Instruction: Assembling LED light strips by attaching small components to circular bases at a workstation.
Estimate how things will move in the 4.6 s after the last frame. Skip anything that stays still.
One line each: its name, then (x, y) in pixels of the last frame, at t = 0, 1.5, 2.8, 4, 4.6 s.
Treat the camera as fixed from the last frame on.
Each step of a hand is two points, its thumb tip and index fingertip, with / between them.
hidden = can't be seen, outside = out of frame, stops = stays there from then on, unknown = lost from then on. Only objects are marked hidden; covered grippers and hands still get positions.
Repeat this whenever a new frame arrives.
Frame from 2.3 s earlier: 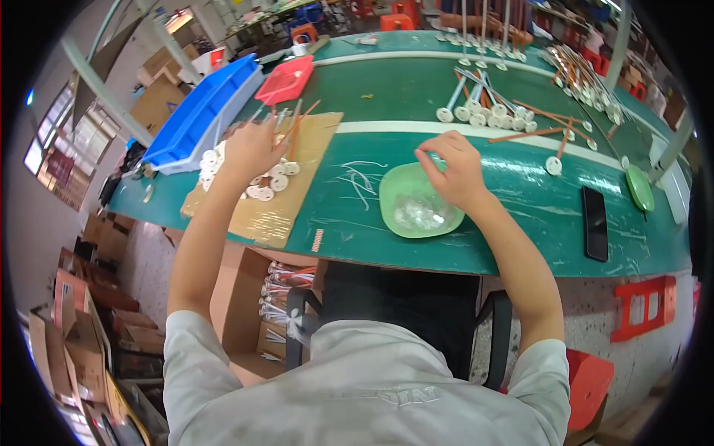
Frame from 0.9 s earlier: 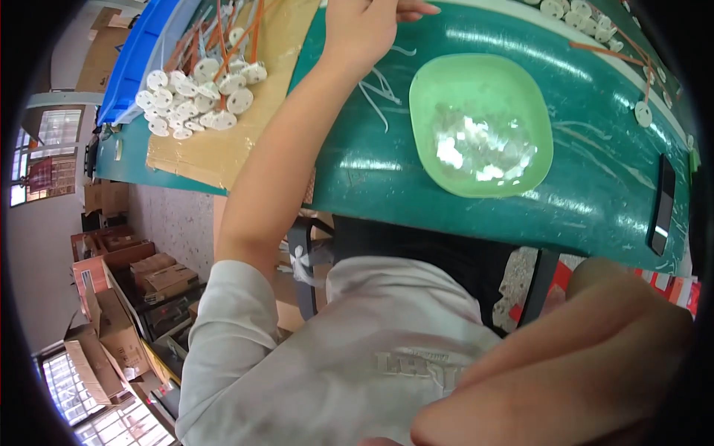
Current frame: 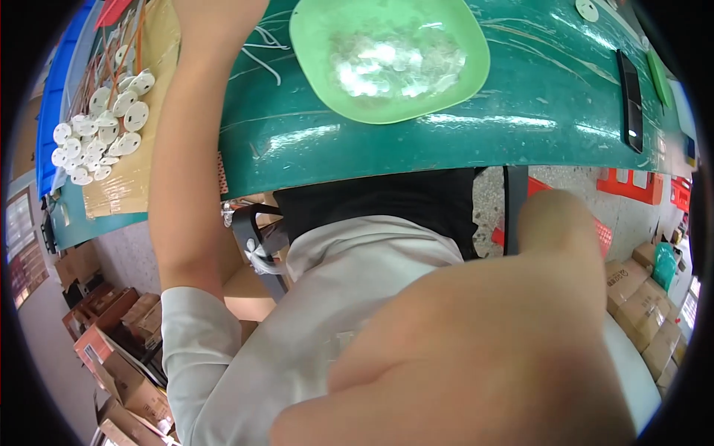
right hand: (319, 239)/(297, 223) (282, 293)/(265, 281) outside outside outside

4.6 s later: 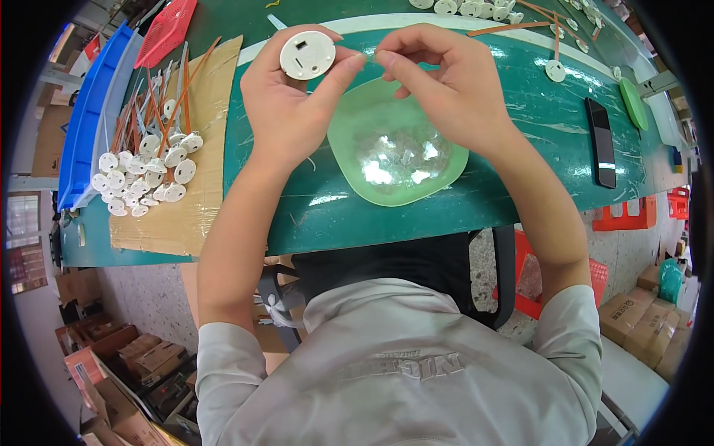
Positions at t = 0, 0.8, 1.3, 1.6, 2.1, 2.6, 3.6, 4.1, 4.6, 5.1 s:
LED strip with round white base: (307, 55) (342, 54) (359, 63) (366, 66) hidden hidden (217, 132) stops
LED strip with round white base: hidden hidden hidden hidden hidden hidden outside (404, 83) (393, 78) (384, 74)
left hand: (358, 65)/(340, 40) (355, 72)/(341, 4) (373, 89)/(355, 24) (367, 94)/(370, 42) (216, 133)/(210, 134) (223, 135)/(210, 121) (312, 46)/(305, 57) (396, 93)/(412, 77) (386, 88)/(407, 76) (376, 81)/(388, 53)
right hand: (385, 60)/(381, 55) (387, 63)/(387, 55) (389, 73)/(386, 64) (388, 81)/(381, 69) (385, 88)/(390, 80) (376, 97)/(387, 95) outside (394, 56)/(385, 50) (406, 90)/(403, 70) (404, 84)/(403, 67)

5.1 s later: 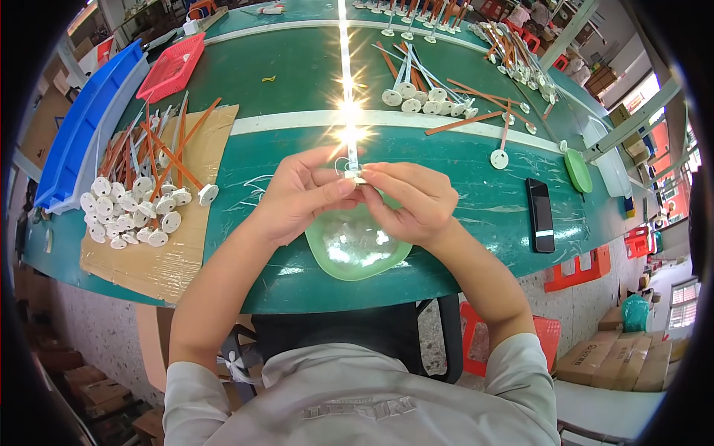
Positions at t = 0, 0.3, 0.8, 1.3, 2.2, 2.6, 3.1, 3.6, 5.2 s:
LED strip with round white base: (354, 175) (357, 182) (352, 181) (353, 188) (343, 180) (343, 181) (324, 139) (330, 140) (331, 150)
left hand: (347, 180)/(359, 155) (353, 196)/(364, 158) (348, 199)/(352, 149) (348, 205)/(356, 145) (345, 200)/(356, 157) (346, 201)/(355, 157) (330, 155)/(325, 126) (327, 152)/(324, 125) (332, 159)/(331, 134)
right hand: (368, 184)/(369, 173) (367, 190)/(373, 181) (368, 189)/(373, 179) (362, 205)/(363, 164) (366, 186)/(364, 173) (365, 183)/(364, 175) (398, 139)/(396, 137) (374, 186)/(364, 178) (354, 192)/(348, 185)

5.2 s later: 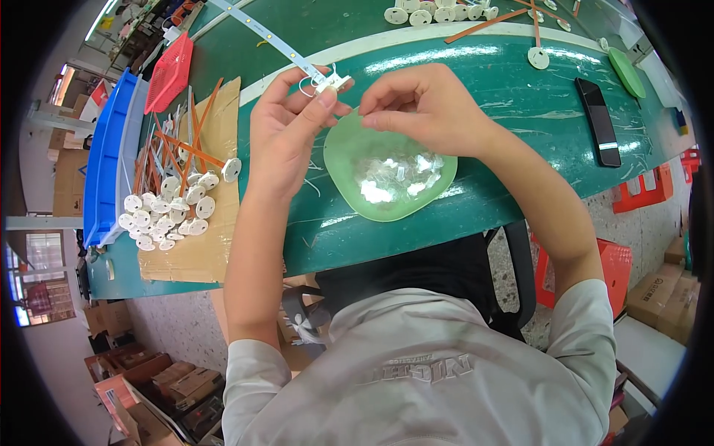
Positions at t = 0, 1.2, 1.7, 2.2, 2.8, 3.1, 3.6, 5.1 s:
LED strip with round white base: (329, 85) (324, 102) (328, 97) (322, 94) (330, 113) (341, 106) (343, 108) (230, 173)
left hand: (330, 93)/(326, 69) (302, 118)/(317, 73) (318, 120)/(319, 73) (320, 110)/(312, 55) (325, 131)/(331, 77) (337, 124)/(338, 80) (331, 124)/(335, 83) (312, 85)/(296, 98)
right hand: (373, 123)/(365, 117) (377, 94)/(381, 82) (368, 97)/(364, 87) (381, 83)/(379, 76) (374, 125)/(376, 115) (371, 123)/(370, 112) (372, 122)/(372, 113) (375, 124)/(378, 120)

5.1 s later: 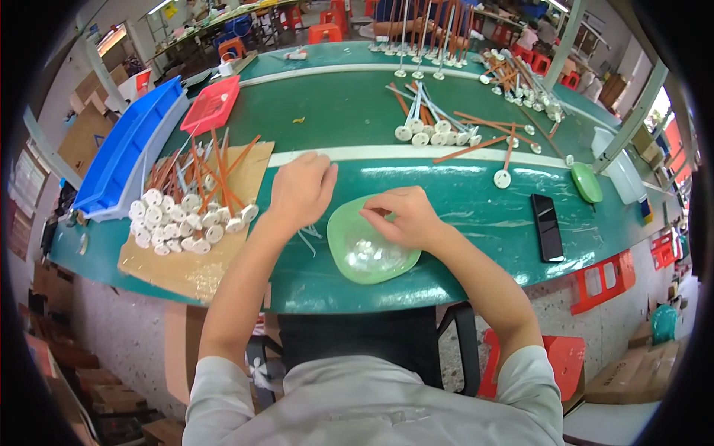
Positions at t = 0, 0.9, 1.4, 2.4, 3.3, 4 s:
LED strip with round white base: hidden hidden hidden (358, 190) (352, 203) (351, 185)
LED strip with round white base: (403, 133) (382, 129) (394, 133) (384, 128) stops
left hand: (334, 169)/(319, 175) (355, 204)/(334, 214) (358, 213)/(337, 222) (348, 185)/(364, 183) (346, 206)/(359, 182) (345, 179)/(348, 173)
right hand: (369, 211)/(372, 208) (417, 124)/(412, 115) (409, 126)/(405, 124) (380, 181)/(375, 166) (364, 206)/(363, 196) (363, 227)/(356, 215)

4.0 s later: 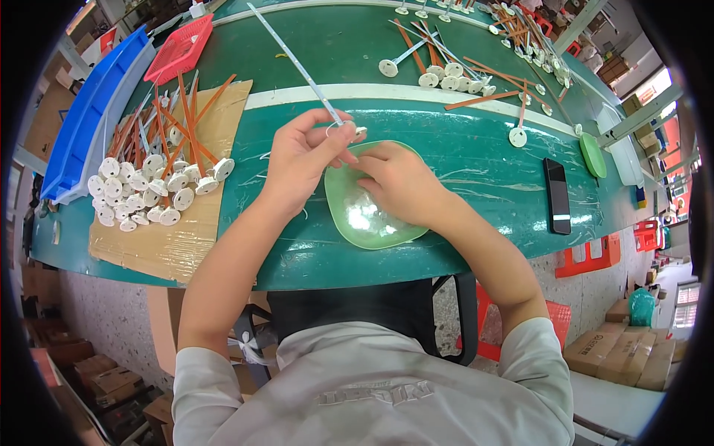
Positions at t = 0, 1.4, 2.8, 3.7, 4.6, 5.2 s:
LED strip with round white base: (354, 134) (359, 141) hidden (346, 147) (341, 144) (356, 150)
left hand: (347, 125)/(349, 119) (348, 128)/(352, 127) (345, 132)/(346, 120) (335, 165)/(336, 123) (329, 157)/(333, 127) (352, 167)/(350, 130)
right hand: (364, 183)/(355, 168) (372, 205)/(363, 195) (371, 156)/(371, 153) (366, 171)/(364, 162) (358, 177)/(354, 165) (373, 166)/(376, 158)

